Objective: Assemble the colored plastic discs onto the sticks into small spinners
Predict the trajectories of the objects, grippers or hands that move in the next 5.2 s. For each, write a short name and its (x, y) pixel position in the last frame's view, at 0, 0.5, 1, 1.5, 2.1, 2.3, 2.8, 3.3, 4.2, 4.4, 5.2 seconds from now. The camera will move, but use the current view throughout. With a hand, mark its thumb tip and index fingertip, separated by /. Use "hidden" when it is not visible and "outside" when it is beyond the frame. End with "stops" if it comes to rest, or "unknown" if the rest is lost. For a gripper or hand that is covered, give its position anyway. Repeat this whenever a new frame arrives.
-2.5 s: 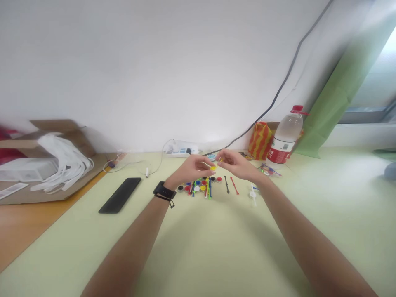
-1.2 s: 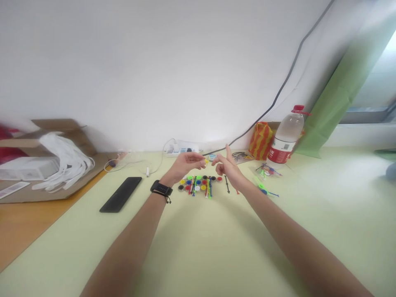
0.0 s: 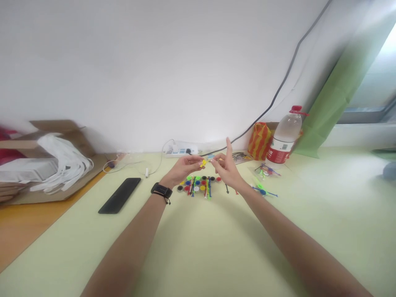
right hand: (213, 160)/(214, 150) (212, 159)/(215, 162) (209, 164)/(210, 161) (219, 155)/(223, 172) (209, 165)/(210, 163) (210, 164)/(211, 157) (214, 158)/(218, 166) (209, 163)/(209, 158) (209, 164)/(210, 162) (209, 164)/(209, 160) (212, 160)/(213, 160)

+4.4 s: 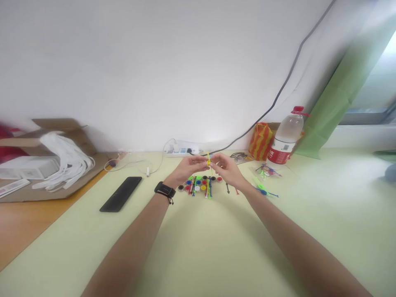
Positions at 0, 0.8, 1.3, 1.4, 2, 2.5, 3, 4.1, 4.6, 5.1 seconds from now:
yellow disc-and-stick spinner: (209, 163) (208, 163) (208, 163) (208, 163) (211, 164) (213, 167) (213, 169) (250, 179) stops
left hand: (208, 165)/(209, 161) (208, 164)/(209, 161) (207, 164)/(209, 160) (207, 164)/(209, 161) (209, 167)/(209, 162) (213, 171)/(211, 165) (216, 173)/(214, 168) (215, 184)/(219, 181) (218, 188)/(220, 186) (220, 189)/(220, 183)
right hand: (210, 163)/(210, 160) (213, 160)/(214, 159) (214, 160)/(214, 158) (214, 160)/(213, 158) (215, 161)/(216, 162) (218, 161)/(219, 163) (219, 161)/(221, 164) (247, 174)/(246, 172) (235, 179)/(231, 180) (230, 180)/(228, 181)

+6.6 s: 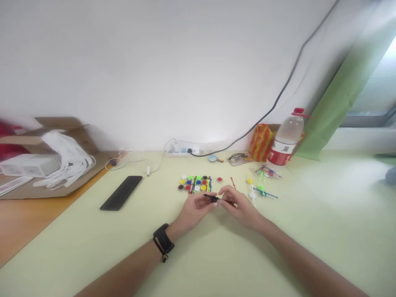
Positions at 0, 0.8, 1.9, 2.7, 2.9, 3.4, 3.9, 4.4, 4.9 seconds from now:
left hand: (219, 206)/(219, 197) (220, 206)/(223, 200) (215, 202)/(214, 195) (215, 203)/(212, 197) (216, 205)/(214, 199) (216, 207)/(215, 198) (213, 201)/(211, 193) stops
right hand: (220, 200)/(219, 198) (220, 203)/(217, 205) (224, 195)/(221, 194) (223, 195)/(227, 200) (221, 199)/(224, 201) (219, 203)/(220, 202) (225, 192)/(222, 193) (219, 201)/(218, 196) (223, 194)/(222, 187)

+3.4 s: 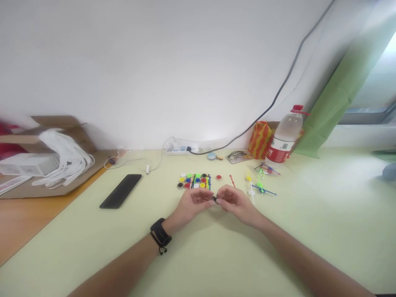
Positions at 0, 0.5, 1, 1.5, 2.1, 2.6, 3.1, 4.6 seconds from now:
black plastic disc: (215, 198) (213, 194) (213, 195) (212, 194) (214, 196) (214, 196) (214, 196) (209, 189)
left hand: (215, 204)/(214, 196) (212, 199)/(210, 191) (214, 200)/(212, 192) (212, 198)/(210, 191) (214, 200)/(213, 193) (214, 200)/(213, 193) (215, 200)/(213, 193) (207, 190)/(208, 184)
right hand: (218, 201)/(219, 199) (224, 189)/(221, 191) (218, 198)/(216, 194) (221, 192)/(221, 185) (218, 198)/(219, 193) (222, 198)/(223, 180) (220, 195)/(224, 198) (221, 200)/(218, 196)

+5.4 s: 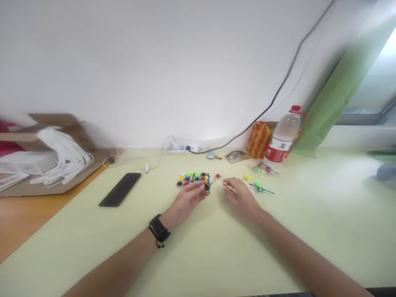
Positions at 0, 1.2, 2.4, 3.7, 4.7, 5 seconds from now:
red plastic stick: (229, 188) hidden (229, 188) (227, 176) (229, 189) (225, 184)
left hand: (205, 187)/(207, 183) (209, 193)/(210, 187) (204, 188)/(205, 189) (203, 186)/(204, 189) (203, 186)/(204, 188) (208, 191)/(210, 193)
right hand: (227, 191)/(223, 187) (220, 190)/(222, 196) (234, 190)/(233, 194) (236, 178)/(231, 178) (236, 185)/(233, 187) (227, 187)/(220, 181)

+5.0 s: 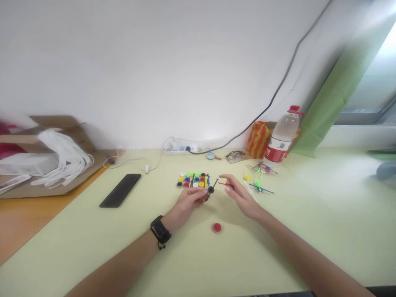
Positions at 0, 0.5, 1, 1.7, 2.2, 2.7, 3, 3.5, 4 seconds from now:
black plastic disc: (211, 190) (213, 192) (213, 190) (239, 164) (241, 173) stops
black plastic stick: (212, 188) (215, 193) (212, 188) (240, 163) (242, 173) stops
red plastic disc: (217, 228) (217, 228) (217, 228) (217, 228) (218, 227) (216, 210) (211, 195) (212, 195) (212, 201)
red plastic stick: (225, 184) (228, 193) (224, 192) (249, 169) (239, 185) (223, 181) (215, 187) (210, 194) (212, 199)
left hand: (208, 191)/(210, 194) (210, 193)/(212, 197) (210, 193)/(211, 194) (214, 199)/(214, 199) (218, 238)/(223, 223) (218, 211)/(217, 208) (211, 194)/(213, 193) (214, 200)/(215, 192) (216, 205)/(218, 203)
right hand: (226, 187)/(220, 181) (217, 197)/(220, 204) (215, 194)/(217, 203) (237, 172)/(236, 175) (232, 179)/(233, 183) (226, 183)/(228, 189) (222, 187)/(223, 195) (219, 194)/(219, 194) (217, 198)/(215, 193)

